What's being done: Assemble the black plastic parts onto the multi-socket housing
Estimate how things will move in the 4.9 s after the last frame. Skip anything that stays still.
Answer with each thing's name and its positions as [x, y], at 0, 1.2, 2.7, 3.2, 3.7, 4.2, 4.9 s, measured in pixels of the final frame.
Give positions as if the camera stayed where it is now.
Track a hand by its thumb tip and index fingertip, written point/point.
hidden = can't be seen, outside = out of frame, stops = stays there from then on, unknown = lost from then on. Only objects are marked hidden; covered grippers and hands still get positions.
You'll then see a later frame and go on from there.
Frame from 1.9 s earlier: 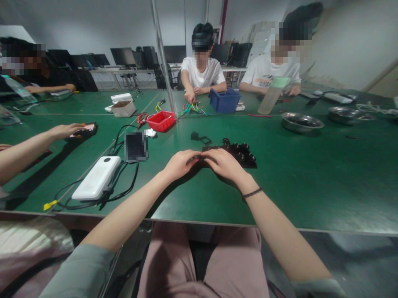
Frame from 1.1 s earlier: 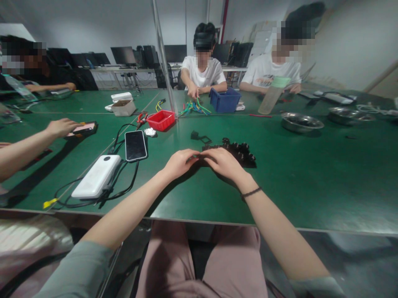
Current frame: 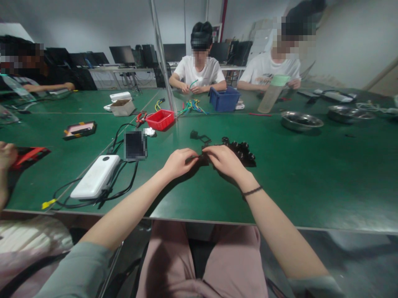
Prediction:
left hand: [197, 159]/[198, 158] [201, 169]/[200, 163] [201, 168]/[206, 162] stops
right hand: [208, 154]/[201, 153] [221, 147]/[213, 145] [217, 149]/[211, 148] [212, 151]/[209, 150] [209, 160]/[204, 154] stops

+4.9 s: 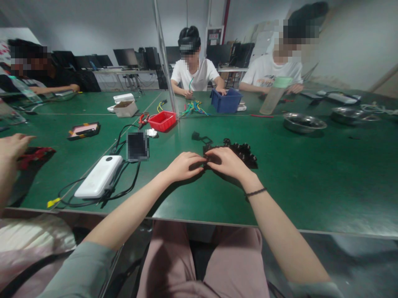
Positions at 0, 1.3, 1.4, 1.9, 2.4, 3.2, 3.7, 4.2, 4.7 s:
left hand: [203, 169]/[207, 162] [194, 148]/[194, 140] [194, 147]/[194, 138] [200, 145]/[200, 135] [203, 145]/[200, 136] [200, 147]/[200, 140] [199, 148]/[199, 143] stops
right hand: [208, 162]/[205, 156] [220, 148]/[216, 146] [220, 149]/[215, 147] [219, 149]/[214, 147] [218, 149]/[214, 147] [219, 149]/[215, 147] [221, 149]/[217, 147] [228, 145]/[223, 142] [231, 144]/[224, 141]

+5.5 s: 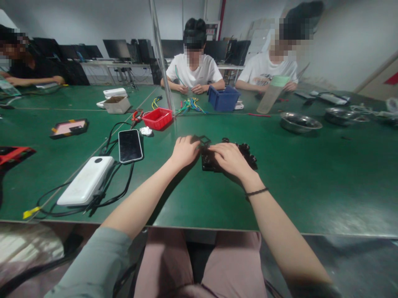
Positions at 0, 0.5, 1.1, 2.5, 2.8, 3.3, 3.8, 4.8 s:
black plastic open frame: [205, 140] [205, 140] [205, 140] [200, 142] [198, 142] stops

